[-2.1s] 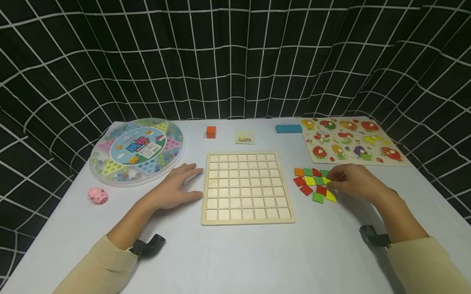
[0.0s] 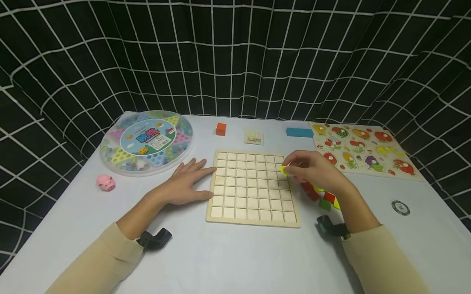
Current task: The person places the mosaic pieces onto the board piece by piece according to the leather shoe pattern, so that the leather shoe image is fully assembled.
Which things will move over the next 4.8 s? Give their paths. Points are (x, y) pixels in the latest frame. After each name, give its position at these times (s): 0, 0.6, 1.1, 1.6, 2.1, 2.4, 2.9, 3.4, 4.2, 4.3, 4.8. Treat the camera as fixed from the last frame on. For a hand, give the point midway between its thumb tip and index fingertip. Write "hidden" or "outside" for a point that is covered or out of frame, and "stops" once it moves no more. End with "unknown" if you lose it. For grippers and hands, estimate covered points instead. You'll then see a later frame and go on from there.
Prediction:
yellow quarter-round mosaic tile: (283, 170) (267, 165) (254, 168) (236, 178) (231, 183) stops
right hand: (287, 169) (272, 162) (258, 166) (241, 176) (238, 180) (237, 182) (240, 180) (266, 173) (327, 189) (336, 193) (343, 204)

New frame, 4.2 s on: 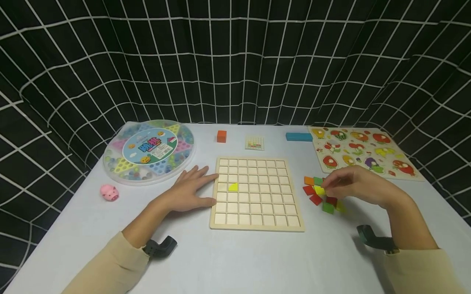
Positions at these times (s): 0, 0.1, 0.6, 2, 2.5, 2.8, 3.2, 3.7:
yellow quarter-round mosaic tile: (341, 208) (341, 208) (340, 206) (338, 205) (338, 204) (339, 203) (323, 185) (275, 179)
right hand: (328, 190) (337, 194) (345, 205) (340, 207) (341, 208) (340, 205) (323, 186) (279, 179)

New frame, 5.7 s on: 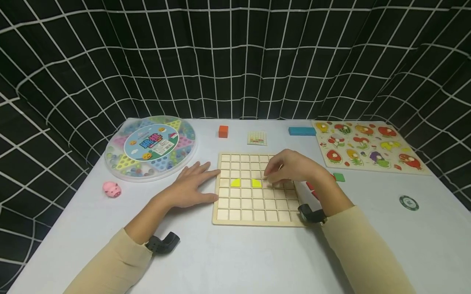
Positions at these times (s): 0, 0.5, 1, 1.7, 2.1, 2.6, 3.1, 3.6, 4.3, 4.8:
yellow square mosaic tile: (323, 186) (323, 186) (323, 186) (322, 183) (321, 180) (300, 172) (261, 177) (247, 189) (246, 192) (246, 193)
right hand: (272, 180) (302, 177) (327, 182) (324, 186) (323, 181) (304, 171) (266, 177) (253, 188) (252, 192) (251, 193)

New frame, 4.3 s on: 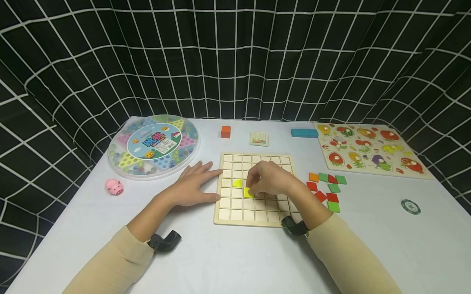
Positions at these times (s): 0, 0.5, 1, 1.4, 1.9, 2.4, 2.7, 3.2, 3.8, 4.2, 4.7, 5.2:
orange square mosaic tile: (313, 177) (313, 177) (313, 177) (313, 177) (313, 177) (313, 176) (314, 175) (307, 171) (269, 172) (248, 181) (238, 189) (237, 193)
right hand: (254, 192) (254, 193) (272, 183) (302, 174) (315, 175) (316, 178) (316, 178) (310, 170) (273, 172) (252, 179) (244, 188) (243, 191)

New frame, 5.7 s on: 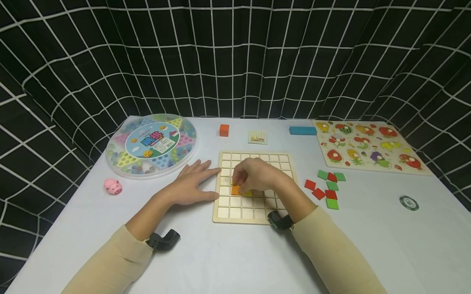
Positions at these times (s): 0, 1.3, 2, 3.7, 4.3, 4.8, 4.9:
green square mosaic tile: (322, 175) (322, 175) (322, 175) (322, 173) (312, 173) (288, 173) (280, 174)
right hand: (242, 190) (239, 192) (261, 182) (324, 174) (315, 170) (290, 170) (283, 171)

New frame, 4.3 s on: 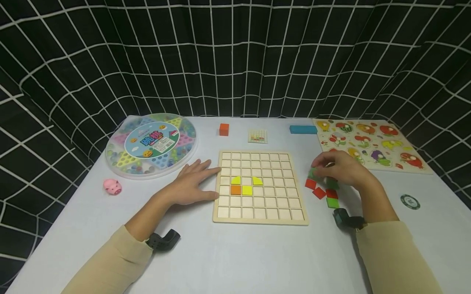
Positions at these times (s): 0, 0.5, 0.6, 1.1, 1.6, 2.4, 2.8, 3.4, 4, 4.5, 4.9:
green square mosaic tile: (313, 172) (289, 172) (280, 174) (249, 186) (236, 197) stops
right hand: (316, 170) (291, 169) (283, 170) (253, 182) (241, 194) (240, 199) (246, 195) (282, 181) (309, 180) (311, 184) (307, 181)

